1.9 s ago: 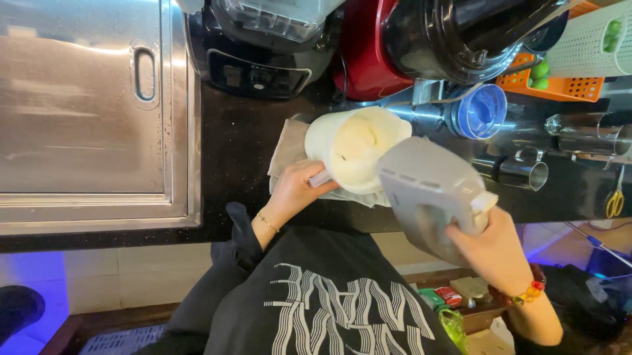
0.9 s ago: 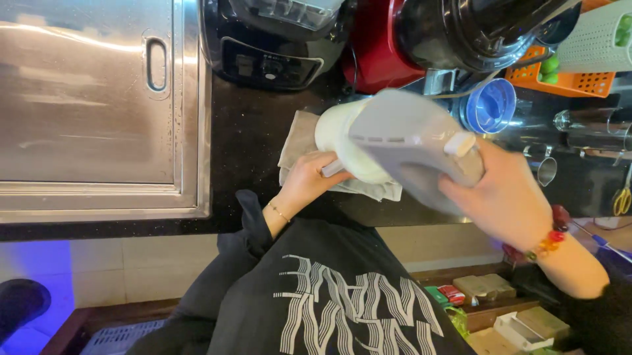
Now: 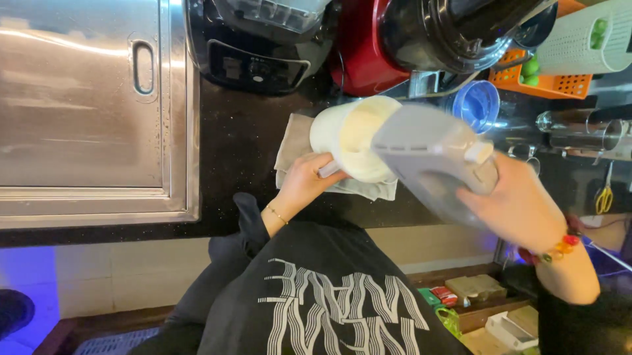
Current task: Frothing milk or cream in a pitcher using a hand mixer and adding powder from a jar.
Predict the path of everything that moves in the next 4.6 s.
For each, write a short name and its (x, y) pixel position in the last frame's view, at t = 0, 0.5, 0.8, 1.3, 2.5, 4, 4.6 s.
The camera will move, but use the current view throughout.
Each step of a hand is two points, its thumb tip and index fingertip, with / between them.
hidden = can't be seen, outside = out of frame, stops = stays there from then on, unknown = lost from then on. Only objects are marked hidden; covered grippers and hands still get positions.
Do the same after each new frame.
grey electric hand mixer: (434, 161) (411, 180) (431, 196) (413, 230) (391, 232) (389, 233) (385, 230)
white plastic pitcher: (355, 138) (353, 141) (360, 156) (364, 165) (342, 177) stops
left hand: (347, 175)/(337, 166) (348, 179)/(338, 168) (345, 189)/(338, 177) (341, 200)/(336, 191) (325, 217)/(329, 208) stops
right hand: (456, 188)/(457, 151) (435, 211)/(439, 175) (450, 226)/(454, 200) (418, 266)/(424, 250) (403, 266)/(409, 242) (403, 276)/(409, 251) (400, 270)/(407, 243)

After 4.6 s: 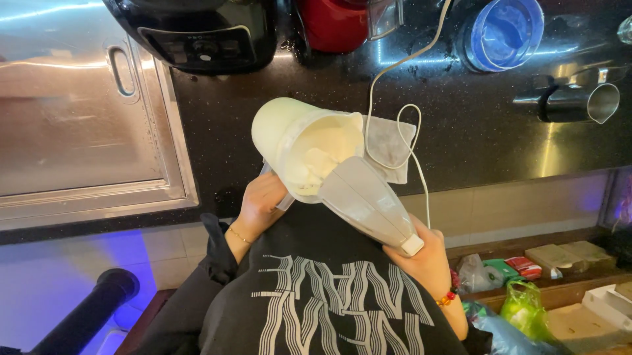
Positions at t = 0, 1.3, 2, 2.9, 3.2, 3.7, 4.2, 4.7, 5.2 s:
grey electric hand mixer: (367, 202) (367, 202) (365, 201) (379, 193) (384, 186) (382, 166) (392, 180) (374, 193) (395, 183)
white plastic pitcher: (307, 148) (306, 147) (305, 146) (341, 153) (333, 148) (328, 147) (337, 151) stops
left hand: (296, 194)/(294, 185) (295, 194)/(295, 185) (293, 195)/(293, 185) (319, 193)/(315, 183) (319, 187)/(309, 182) (321, 191)/(313, 183) (322, 189)/(308, 181) (315, 187)/(310, 176) (315, 185)/(307, 176)
right hand: (385, 246)/(393, 215) (384, 244)/(391, 214) (383, 245)/(393, 215) (414, 236)/(412, 192) (413, 228)/(409, 190) (413, 207)/(421, 172) (410, 217)/(414, 186) (405, 246)/(407, 206) (419, 234)/(439, 205)

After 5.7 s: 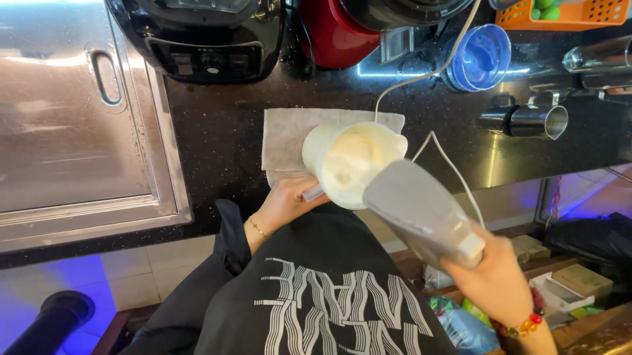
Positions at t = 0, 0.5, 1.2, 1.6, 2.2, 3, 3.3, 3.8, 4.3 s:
grey electric hand mixer: (421, 211) (407, 229) (406, 230) (407, 229) (411, 197) (413, 203) (422, 187) (409, 199) (391, 191)
right hand: (441, 256)/(441, 225) (416, 269)/(419, 256) (413, 268)/(416, 255) (415, 268)/(418, 255) (435, 235)/(435, 197) (442, 242)/(442, 203) (444, 226)/(445, 190) (436, 238)/(432, 199) (417, 228)/(412, 189)

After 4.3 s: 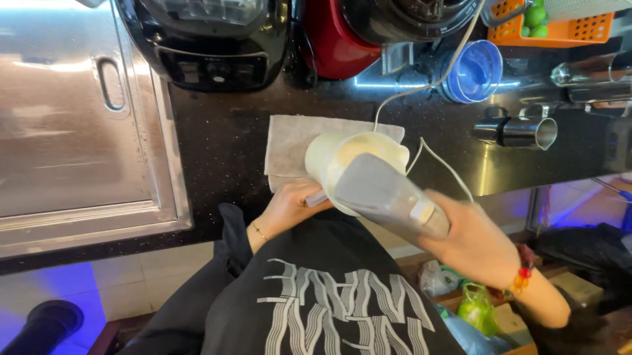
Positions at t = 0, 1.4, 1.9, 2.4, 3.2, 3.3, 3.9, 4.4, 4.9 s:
grey electric hand mixer: (389, 197) (390, 174) (412, 174) (419, 206) (406, 190) (400, 184) (385, 175) (382, 175) (401, 179)
right hand: (416, 234)/(410, 195) (417, 213)/(424, 182) (437, 207)/(442, 178) (438, 247)/(434, 224) (432, 223)/(434, 195) (425, 218)/(431, 187) (413, 204)/(420, 182) (410, 205)/(416, 183) (429, 216)/(425, 180)

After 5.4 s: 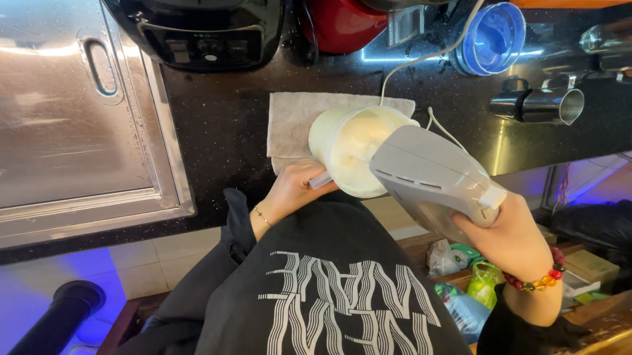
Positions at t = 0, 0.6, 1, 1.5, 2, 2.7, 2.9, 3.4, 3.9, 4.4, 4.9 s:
grey electric hand mixer: (433, 179) (434, 177) (434, 176) (435, 175) (399, 158) (385, 159) (387, 160) (390, 151) (399, 160) (425, 159) (396, 152)
left hand: (339, 187)/(327, 180) (339, 187)/(326, 181) (339, 186)/(329, 180) (339, 186)/(331, 180) (338, 184)/(332, 175) (339, 184)/(332, 174) (339, 184)/(333, 173) (339, 184)/(336, 170) stops
right hand: (455, 218)/(457, 195) (455, 217)/(458, 194) (454, 216)/(458, 192) (454, 215)/(456, 190) (419, 196)/(427, 168) (409, 191)/(408, 158) (411, 194)/(411, 162) (417, 181)/(418, 153) (434, 201)/(429, 167) (446, 190)/(453, 160) (427, 186)/(427, 157)

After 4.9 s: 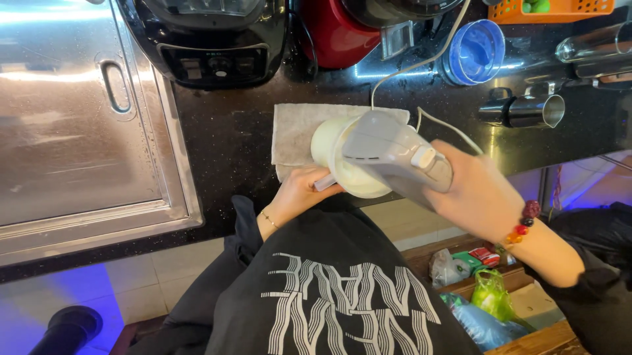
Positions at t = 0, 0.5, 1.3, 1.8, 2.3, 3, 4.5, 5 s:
grey electric hand mixer: (395, 156) (404, 171) (434, 168) (427, 201) (421, 207) (415, 205) (419, 204) (426, 199)
white plastic pitcher: (351, 154) (353, 152) (357, 153) (363, 154) (376, 154) stops
left hand: (344, 189)/(339, 176) (344, 190)/(336, 180) (342, 188)/(337, 179) (337, 190)/(337, 175) (344, 196)/(328, 173) (375, 176)/(351, 133) unknown
right hand: (426, 186)/(424, 159) (437, 200)/(433, 174) (458, 196)/(463, 174) (438, 242)/(438, 221) (435, 248)/(438, 221) (433, 248)/(442, 227) (434, 246)/(439, 214) (436, 231)/(452, 213)

